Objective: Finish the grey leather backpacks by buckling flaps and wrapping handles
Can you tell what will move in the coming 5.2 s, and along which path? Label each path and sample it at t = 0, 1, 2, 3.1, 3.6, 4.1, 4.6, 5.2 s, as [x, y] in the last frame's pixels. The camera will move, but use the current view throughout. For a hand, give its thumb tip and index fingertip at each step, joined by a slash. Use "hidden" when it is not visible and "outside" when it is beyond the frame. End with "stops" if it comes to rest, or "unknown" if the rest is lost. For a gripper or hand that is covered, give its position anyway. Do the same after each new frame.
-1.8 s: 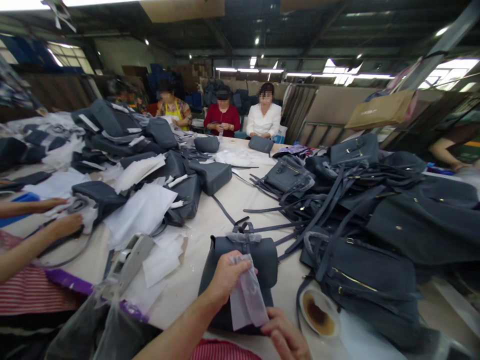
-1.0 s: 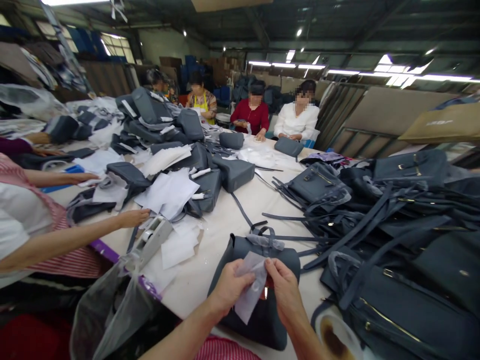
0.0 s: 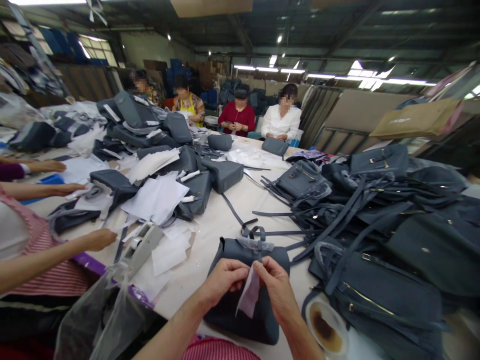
white tissue paper sheet: [249, 292] [268, 303] [253, 304] [255, 282] [251, 273] [251, 271] [251, 275] [242, 301]
left hand: [252, 271]/[252, 281] [268, 283]/[263, 285] [260, 279]/[252, 283] [261, 267]/[255, 264] [259, 260]/[252, 257] [254, 264]/[252, 272] [248, 274]/[253, 276] [249, 273]/[250, 274]
right hand: [255, 262]/[259, 274] [271, 279]/[268, 294] [259, 273]/[263, 260] unknown

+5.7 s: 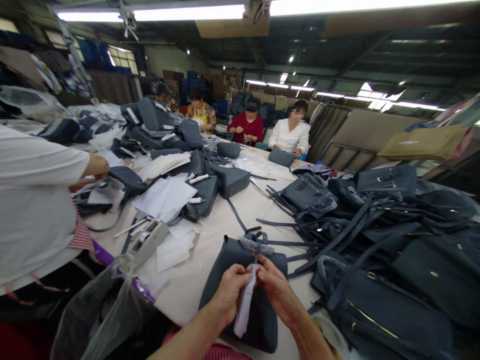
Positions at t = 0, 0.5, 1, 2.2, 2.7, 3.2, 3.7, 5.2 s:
grey leather backpack: [244, 290] [244, 290] [248, 287] [241, 155] [231, 160] stops
grey leather backpack: [386, 320] [386, 320] [386, 320] [386, 320] [386, 320] [386, 320] [386, 320] [260, 248]
black ribbon strip: [252, 233] [252, 233] [252, 233] [252, 233] [252, 233] [339, 309] hidden hidden
left hand: [255, 277]/[244, 275] [256, 280]/[245, 277] [254, 295]/[247, 296] [248, 170]/[238, 160] [235, 272]/[235, 246] [235, 270]/[235, 246] [234, 269]/[235, 246] [225, 236]/[228, 237]
right hand: [258, 275]/[255, 256] [255, 271]/[250, 261] [280, 275]/[285, 254] outside/[338, 354] [280, 272]/[273, 259] [332, 326]/[327, 324] unknown

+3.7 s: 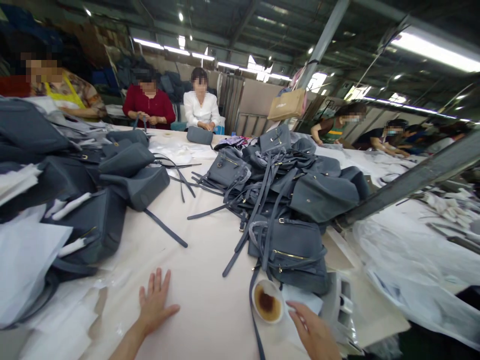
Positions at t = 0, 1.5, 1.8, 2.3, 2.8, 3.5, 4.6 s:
grey leather backpack: [291, 252] [180, 284] [183, 279] [173, 328] [192, 329] [179, 336] [185, 343]
left hand: [172, 306]/[167, 273] [134, 290]/[147, 278] outside/[152, 312] [143, 304]/[151, 303] [165, 289]/[168, 290] outside outside

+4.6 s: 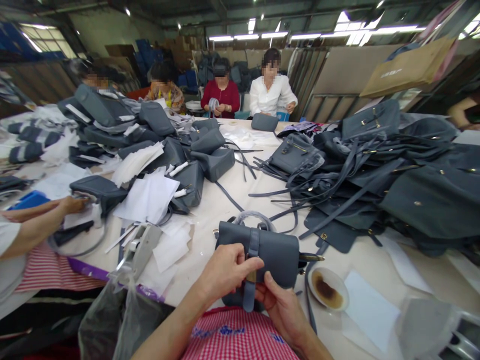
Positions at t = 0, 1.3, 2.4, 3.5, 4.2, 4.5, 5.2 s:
grey leather backpack: [257, 262] [261, 270] [264, 269] [264, 268] [260, 267] stops
left hand: [258, 262]/[244, 268] [272, 320]/[251, 269] [268, 309]/[267, 294] [260, 276]/[242, 279] [259, 292]/[243, 280] [258, 288]/[244, 280] [256, 275]/[244, 273]
right hand: [265, 269]/[252, 265] [272, 280]/[260, 271] [277, 290]/[267, 269] [273, 284]/[262, 273] [268, 286]/[257, 275] unknown

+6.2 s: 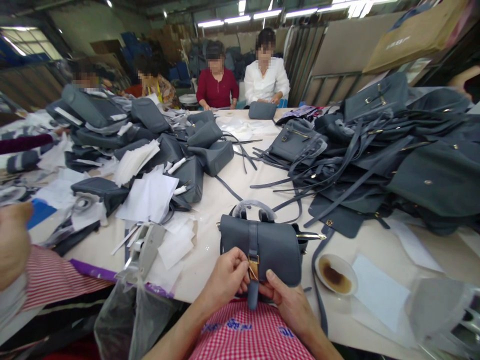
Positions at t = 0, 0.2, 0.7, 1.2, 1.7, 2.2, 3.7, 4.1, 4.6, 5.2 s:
grey leather backpack: [259, 255] [260, 254] [261, 251] [260, 254] [259, 252] [260, 247] [259, 246] [259, 248] [258, 247] [259, 242]
left hand: [251, 261]/[246, 266] [247, 259]/[245, 266] [260, 292]/[255, 303] [185, 292]/[194, 290] [245, 258]/[239, 236] [242, 265]/[252, 263] [255, 270]/[256, 279] [252, 273]/[247, 278] [272, 294]/[267, 299] [310, 251]/[314, 255]
right hand: [268, 268]/[256, 262] [269, 266]/[257, 259] [271, 258]/[262, 252] [282, 222]/[269, 224] [270, 218]/[259, 226] [265, 218]/[260, 232] [250, 241]/[255, 249] [249, 245]/[252, 253] [247, 242]/[248, 251] [239, 258]/[231, 242]

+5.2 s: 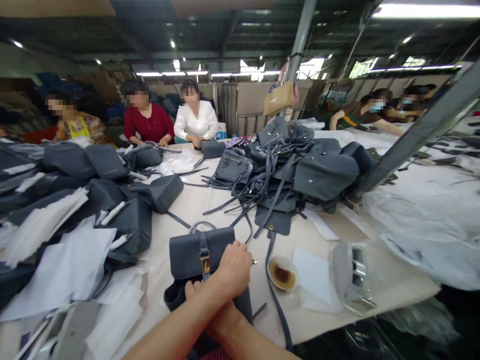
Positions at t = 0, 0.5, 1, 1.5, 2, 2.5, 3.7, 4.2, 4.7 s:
grey leather backpack: [206, 275] [207, 279] [207, 281] [205, 283] [206, 285] [205, 284] [204, 286] stops
left hand: [247, 265]/[252, 268] [253, 271]/[252, 284] [254, 282]/[252, 293] [252, 278]/[251, 289] [253, 282]/[253, 293] [252, 283]/[252, 293] [251, 284]/[253, 294] [253, 289]/[254, 299] [255, 286]/[254, 298]
right hand: [189, 302]/[179, 287] [273, 280]/[263, 274] [260, 281]/[263, 288] [261, 279]/[262, 288] [262, 275]/[260, 287] [259, 283]/[253, 287] [258, 284]/[255, 285] [258, 282]/[258, 290] [263, 282]/[265, 298]

